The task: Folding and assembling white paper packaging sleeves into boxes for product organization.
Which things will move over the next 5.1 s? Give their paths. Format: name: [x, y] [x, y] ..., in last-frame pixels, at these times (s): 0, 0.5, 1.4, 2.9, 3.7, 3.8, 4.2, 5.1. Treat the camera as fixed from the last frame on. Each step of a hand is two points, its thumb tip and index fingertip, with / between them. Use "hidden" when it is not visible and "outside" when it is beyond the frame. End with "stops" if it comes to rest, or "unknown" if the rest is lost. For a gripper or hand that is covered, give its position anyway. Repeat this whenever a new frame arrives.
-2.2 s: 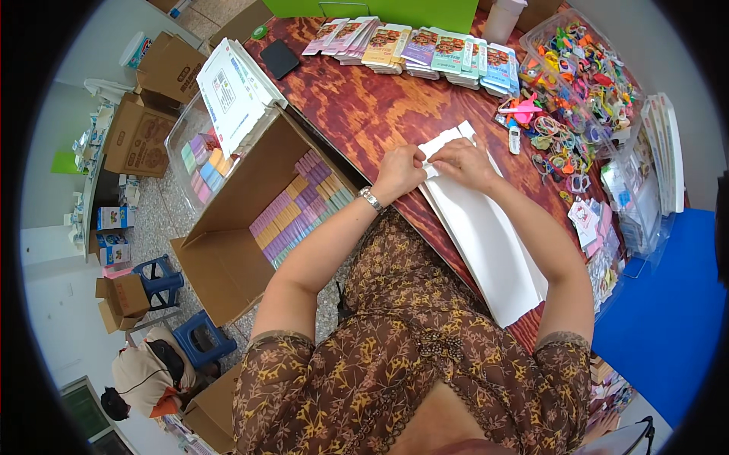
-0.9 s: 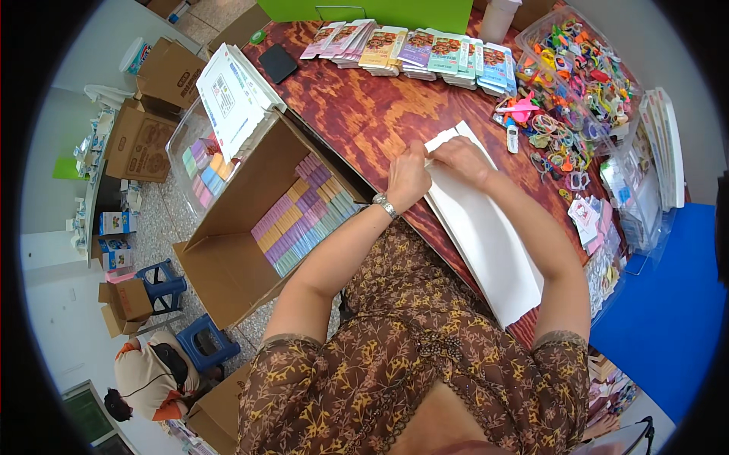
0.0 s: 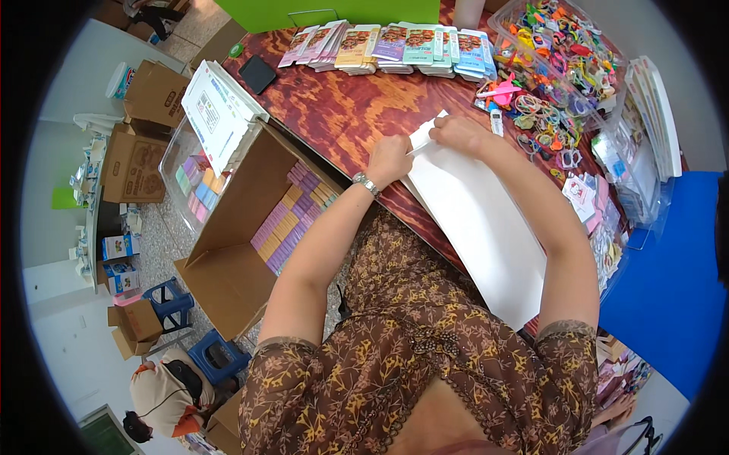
white paperboard tray: [478, 222] [480, 222] [479, 216] [476, 211] [473, 208] [471, 211] [478, 214] [481, 218]
left hand: [404, 158]/[407, 153] [406, 157]/[408, 150] [407, 153]/[409, 148] [424, 148]/[418, 138] [412, 136]/[417, 141] [418, 143]/[418, 143] [429, 146]/[420, 142] [424, 141]/[427, 141]
right hand: [444, 142]/[439, 140] [444, 142]/[441, 139] [459, 137]/[450, 121] [450, 133]/[447, 120] [461, 137]/[456, 133] [461, 138]/[457, 135] [459, 147]/[453, 143] [453, 155]/[446, 152]

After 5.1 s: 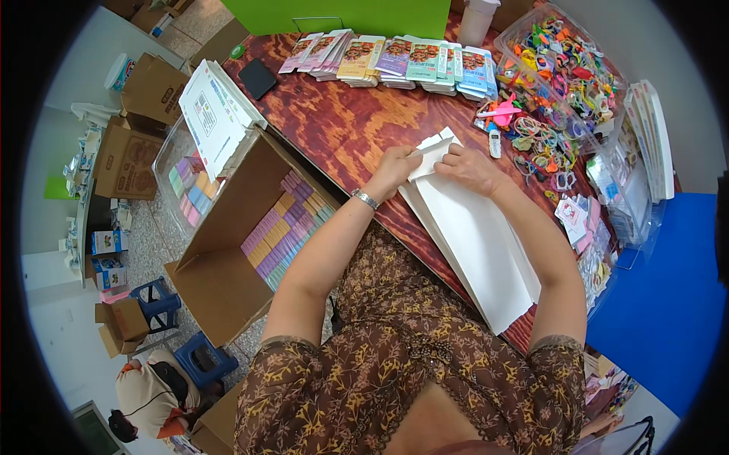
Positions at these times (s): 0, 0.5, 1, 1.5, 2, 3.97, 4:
left hand: [421, 158]/[424, 159] [418, 193]/[422, 185] [418, 186]/[420, 186] [427, 183]/[431, 178] [419, 187]/[424, 181] [433, 185]/[422, 178] [432, 184]/[421, 177]
right hand: [449, 174]/[443, 170] [443, 178]/[437, 175] [451, 173]/[446, 169] [456, 168]/[442, 156] [449, 161]/[435, 150] [456, 176]/[452, 169] [455, 175]/[452, 167]

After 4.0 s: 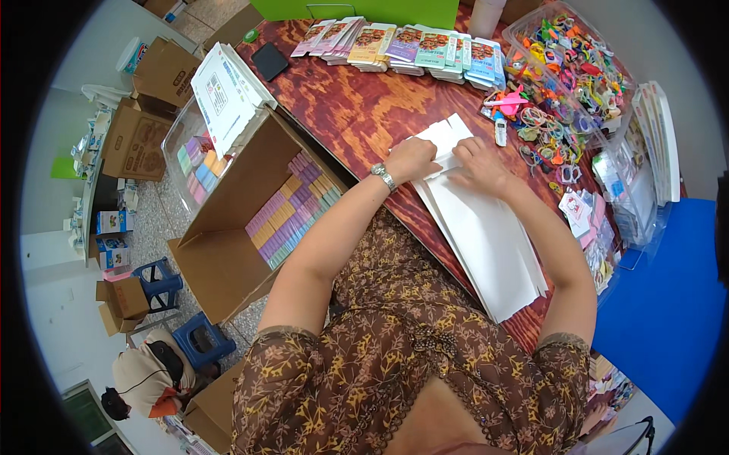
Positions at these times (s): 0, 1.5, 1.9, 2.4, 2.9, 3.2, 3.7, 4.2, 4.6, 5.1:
white paperboard tray: [481, 233] [480, 227] [476, 229] [477, 231] [478, 236] [472, 234] [471, 235] [463, 212] [469, 218] [468, 197]
left hand: [439, 169]/[428, 162] [440, 158]/[436, 158] [435, 162]/[433, 160] [423, 163]/[425, 162] [425, 163]/[428, 158] [429, 159]/[430, 155] [437, 156]/[431, 153] [400, 133]/[398, 138] [412, 135]/[411, 121] [467, 289]/[472, 281]
right hand: [462, 162]/[459, 153] [453, 157]/[453, 156] [456, 158]/[452, 155] [461, 152]/[457, 151] [456, 160]/[456, 155] [453, 155]/[454, 150] [454, 153]/[454, 148] [524, 207]/[526, 187] [532, 263]/[534, 257] [530, 248]/[533, 245]

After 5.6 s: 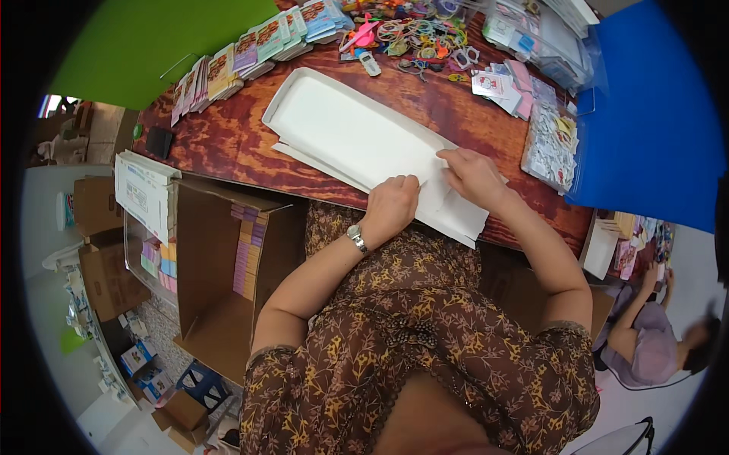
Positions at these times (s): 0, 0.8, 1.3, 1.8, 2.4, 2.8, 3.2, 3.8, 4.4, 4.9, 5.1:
white paperboard tray: [355, 136] [352, 135] [353, 135] [351, 135] [345, 133] [341, 130] stops
left hand: [416, 190]/[413, 189] [415, 189]/[429, 164] [419, 187]/[429, 165] [416, 187]/[431, 165] [416, 180]/[417, 168] [413, 184]/[412, 176] [395, 197]/[413, 177] [403, 199]/[400, 183] [407, 193]/[399, 172] [407, 194]/[404, 174] [415, 191]/[408, 176]
right hand: [453, 170]/[440, 155] [449, 162]/[446, 148] [450, 170]/[458, 155] [459, 174]/[444, 157] [445, 159]/[436, 157] [436, 162]/[433, 154] [430, 160]/[430, 151] [424, 160]/[428, 149] [425, 163]/[425, 153] [433, 167]/[422, 161] [434, 166]/[425, 162]

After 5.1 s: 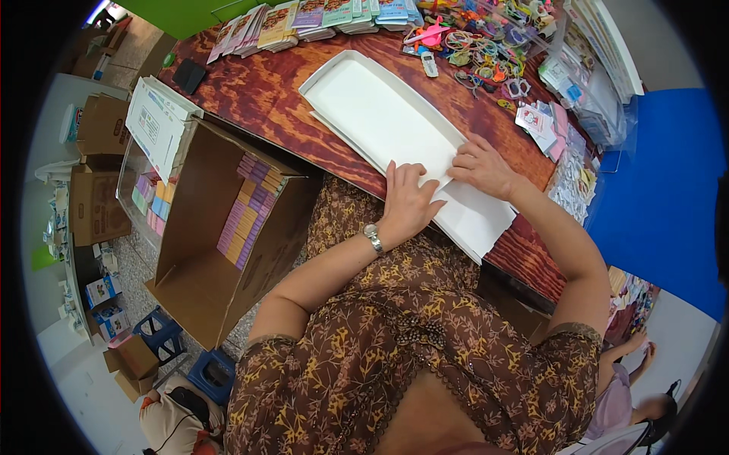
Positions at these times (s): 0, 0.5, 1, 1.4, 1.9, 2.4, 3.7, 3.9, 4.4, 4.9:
white paperboard tray: [383, 117] [385, 116] [387, 116] [387, 115] [397, 112] [370, 101] [619, 43] [603, 26] stops
white die-cut paperboard sheet: [474, 220] [474, 220] [474, 220] [474, 220] [474, 220] [474, 220] [474, 220] [474, 220] [412, 143] [398, 125]
left hand: [438, 197]/[437, 181] [438, 198]/[433, 190] [438, 200]/[430, 194] [438, 199]/[431, 194] [428, 196]/[420, 173] [376, 158]/[400, 149] [391, 157]/[393, 150] [390, 161]/[391, 151] [399, 178]/[402, 166] [360, 132]/[322, 108]
right hand: [460, 178]/[454, 172] [464, 174]/[464, 168] [465, 177]/[468, 173] [467, 182]/[468, 179] [472, 180]/[470, 176] [443, 188]/[446, 185] [603, 21]/[607, 39] outside [430, 115]/[441, 103] [440, 98]/[440, 82]

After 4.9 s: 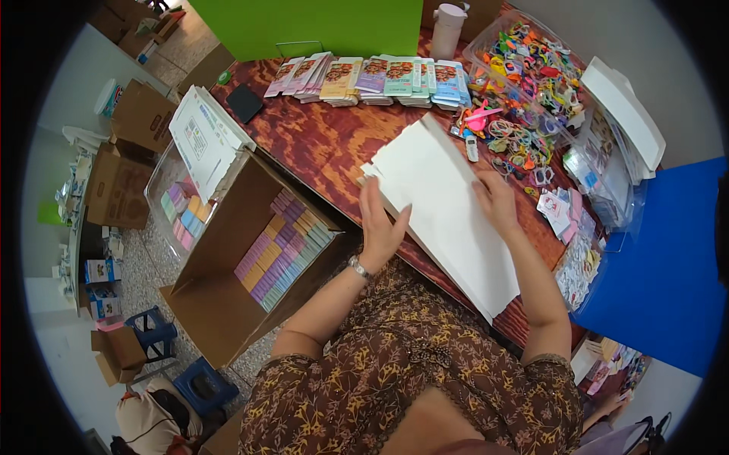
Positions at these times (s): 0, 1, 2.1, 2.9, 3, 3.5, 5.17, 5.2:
white die-cut paperboard sheet: [447, 214] [443, 211] [453, 227] [457, 232] [458, 232] [458, 232] [463, 247] [463, 248]
left hand: [405, 206]/[377, 179] [388, 187]/[387, 181] [402, 186]/[394, 182] [410, 193]/[412, 191] [413, 196]/[412, 193] [401, 184]/[400, 179] [391, 188]/[392, 185] [391, 188]/[391, 185]
right hand: [476, 183]/[479, 169] [454, 153]/[447, 135] [435, 166]/[435, 156] [441, 176]/[434, 171] [440, 178]/[433, 172] [434, 166]/[430, 163] [426, 167]/[424, 163] [426, 167]/[424, 163]

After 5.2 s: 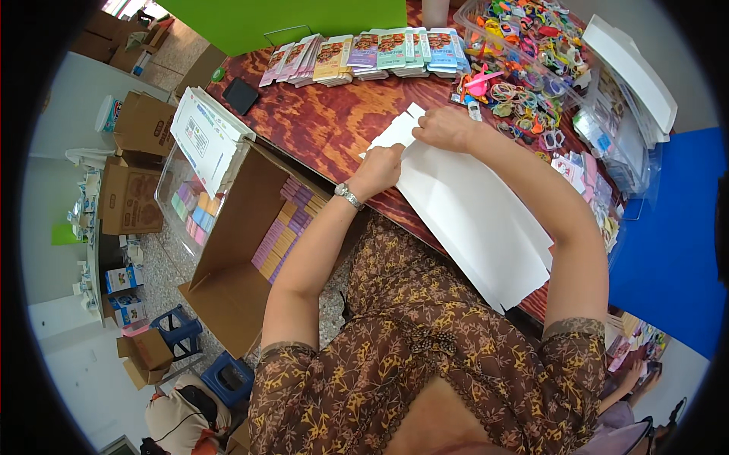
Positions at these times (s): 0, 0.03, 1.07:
white die-cut paperboard sheet: [472, 218] [471, 219] [453, 195]
left hand: [396, 162]/[396, 159] [396, 162]/[396, 158] [365, 126]/[363, 130]
right hand: [430, 138]/[428, 133] [430, 138]/[428, 134] [525, 221]/[526, 200]

